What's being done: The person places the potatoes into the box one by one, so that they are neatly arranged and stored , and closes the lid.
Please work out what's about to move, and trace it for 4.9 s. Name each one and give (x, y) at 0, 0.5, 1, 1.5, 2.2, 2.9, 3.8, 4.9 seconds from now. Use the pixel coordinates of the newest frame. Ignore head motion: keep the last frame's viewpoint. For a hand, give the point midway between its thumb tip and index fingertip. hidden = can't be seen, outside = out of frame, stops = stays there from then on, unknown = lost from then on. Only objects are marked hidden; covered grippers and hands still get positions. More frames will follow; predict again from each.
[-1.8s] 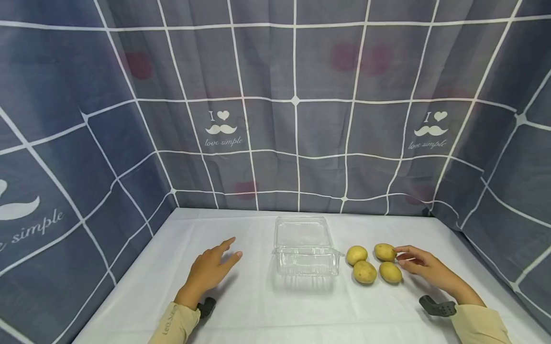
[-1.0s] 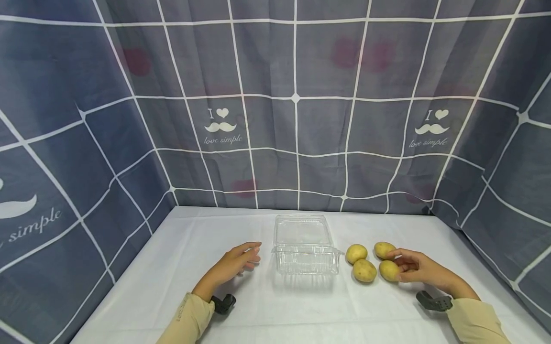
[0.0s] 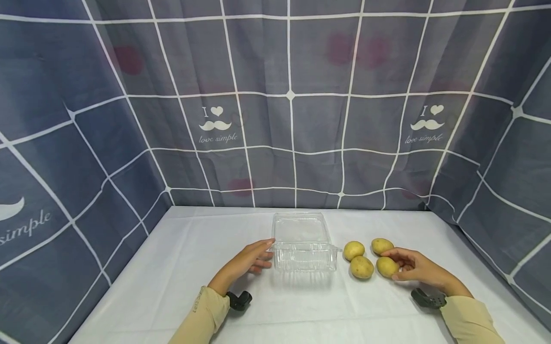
yellow potato: (387, 268) (388, 267) (387, 266) (387, 264) (385, 256) (380, 251) (373, 251) (358, 251)
left hand: (270, 245) (271, 247) (273, 251) (274, 254) (272, 257) (273, 257) stops
right hand: (388, 269) (388, 269) (390, 269) (390, 266) (388, 257) (381, 254) (373, 252) (357, 252)

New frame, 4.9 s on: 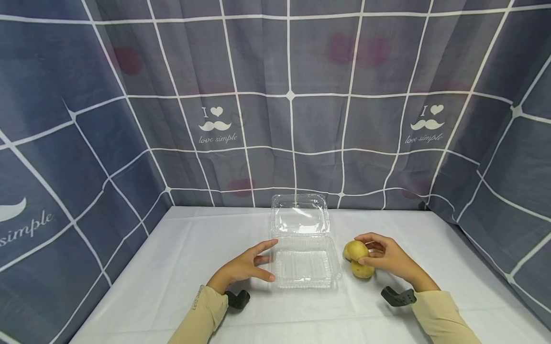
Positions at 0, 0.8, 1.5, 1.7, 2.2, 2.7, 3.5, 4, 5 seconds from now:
yellow potato: (358, 251) (349, 249) (341, 249) (338, 248) (330, 248) (324, 249) (313, 252) (301, 255) (289, 264)
right hand: (357, 252) (350, 251) (341, 251) (338, 251) (331, 251) (324, 251) (313, 254) (300, 258) (286, 267)

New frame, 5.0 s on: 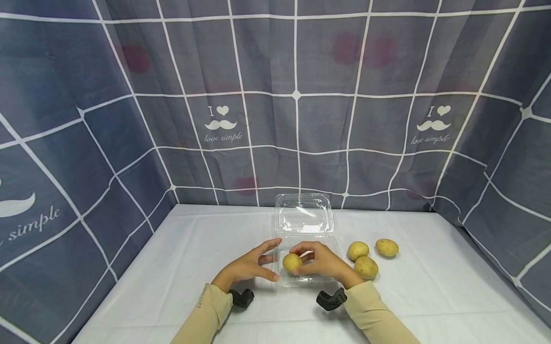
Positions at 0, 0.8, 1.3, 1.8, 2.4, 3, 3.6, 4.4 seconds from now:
right hand: (289, 266) (289, 274) (289, 273) (289, 273) (290, 267) (298, 257) (310, 247) (332, 236)

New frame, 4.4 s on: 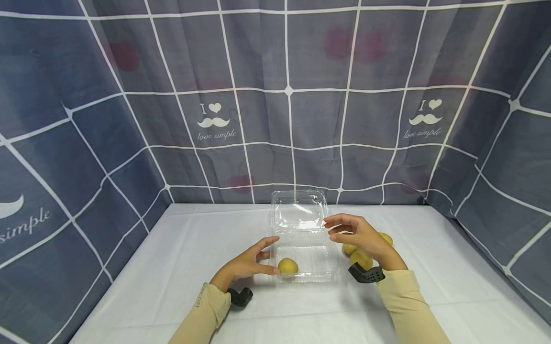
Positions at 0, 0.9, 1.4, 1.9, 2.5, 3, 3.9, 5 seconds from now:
right hand: (327, 232) (349, 222) (359, 221) (371, 220) (379, 225) (381, 231) (381, 241) (381, 241)

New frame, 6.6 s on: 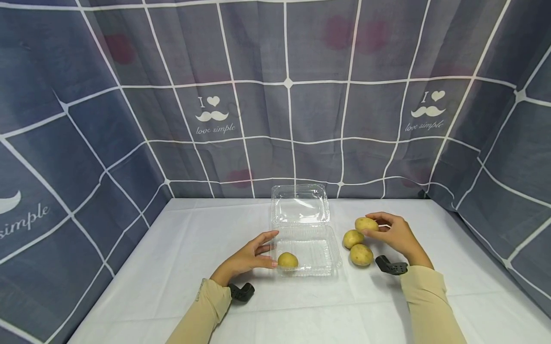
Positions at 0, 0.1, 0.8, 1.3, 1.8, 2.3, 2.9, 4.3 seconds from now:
yellow potato: (367, 226) (365, 225) (353, 225) (345, 225) (336, 226) (331, 225) (320, 228) (306, 233)
right hand: (365, 225) (363, 225) (351, 224) (344, 224) (334, 228) (329, 226) (318, 229) (303, 234)

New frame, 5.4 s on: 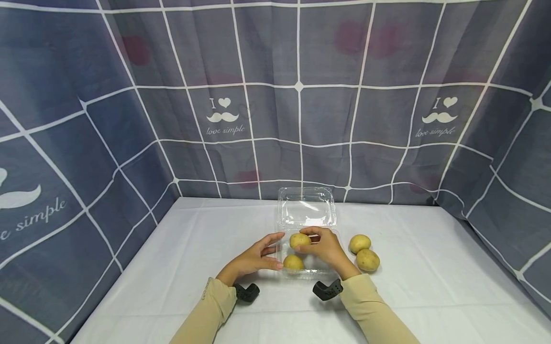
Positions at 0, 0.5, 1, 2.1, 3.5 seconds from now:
clear plastic clamshell box: (307, 226) (306, 227) hidden (306, 228) (306, 238)
right hand: (297, 242) (293, 245) (292, 246) (293, 247) (310, 245)

